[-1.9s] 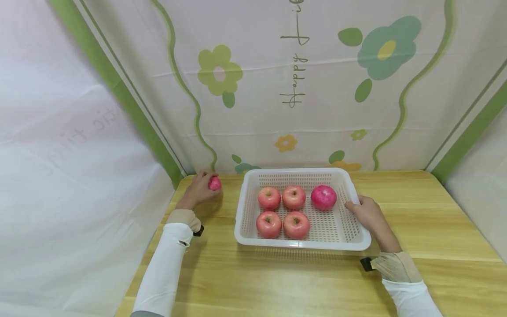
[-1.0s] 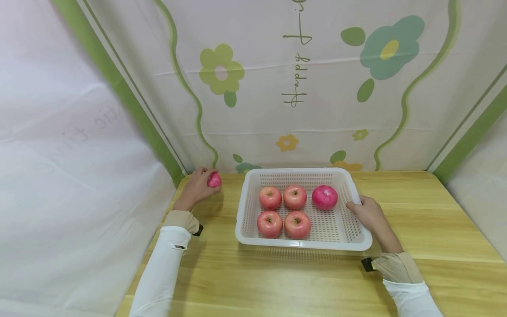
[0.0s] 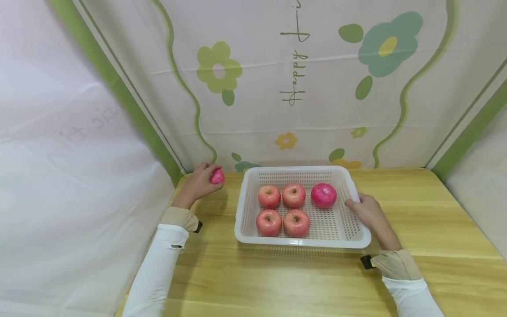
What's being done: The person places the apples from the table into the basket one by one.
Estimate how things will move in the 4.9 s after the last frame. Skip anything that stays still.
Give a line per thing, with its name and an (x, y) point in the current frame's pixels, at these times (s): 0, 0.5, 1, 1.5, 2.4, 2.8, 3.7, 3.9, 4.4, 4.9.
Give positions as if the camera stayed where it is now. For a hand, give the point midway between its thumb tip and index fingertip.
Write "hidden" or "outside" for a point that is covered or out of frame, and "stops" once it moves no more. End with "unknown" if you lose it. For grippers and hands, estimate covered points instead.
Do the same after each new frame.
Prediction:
deep pink apple: (215, 176) (220, 174) (225, 172) (229, 172) (237, 171) (241, 171) (254, 169) (256, 170) (264, 171) (273, 174)
left hand: (220, 177) (225, 175) (232, 173) (235, 173) (243, 172) (247, 172) (260, 171) (262, 171) (270, 173) (280, 176)

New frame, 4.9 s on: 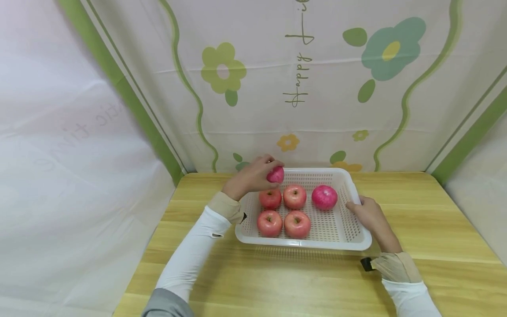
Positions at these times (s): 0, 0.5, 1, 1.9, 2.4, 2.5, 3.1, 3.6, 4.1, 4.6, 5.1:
deep pink apple: (275, 174) (283, 178) (291, 182) (304, 190) (310, 197) (312, 199) (322, 205) (327, 211) (333, 217) (332, 220) (332, 224)
left hand: (282, 177) (290, 181) (299, 186) (312, 195) (318, 202) (320, 203) (330, 210) (337, 218) (343, 224) (341, 227) (340, 232)

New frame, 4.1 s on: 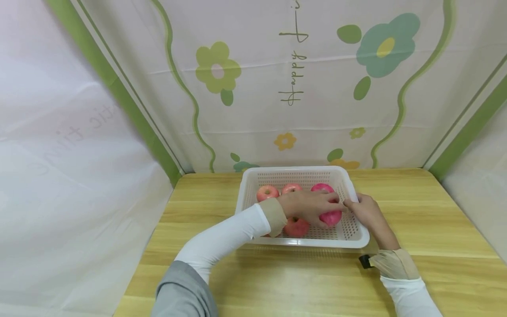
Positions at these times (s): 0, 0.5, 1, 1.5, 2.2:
deep pink apple: (330, 215) (330, 218) (329, 222) stops
left hand: (340, 222) (339, 226) (337, 230) stops

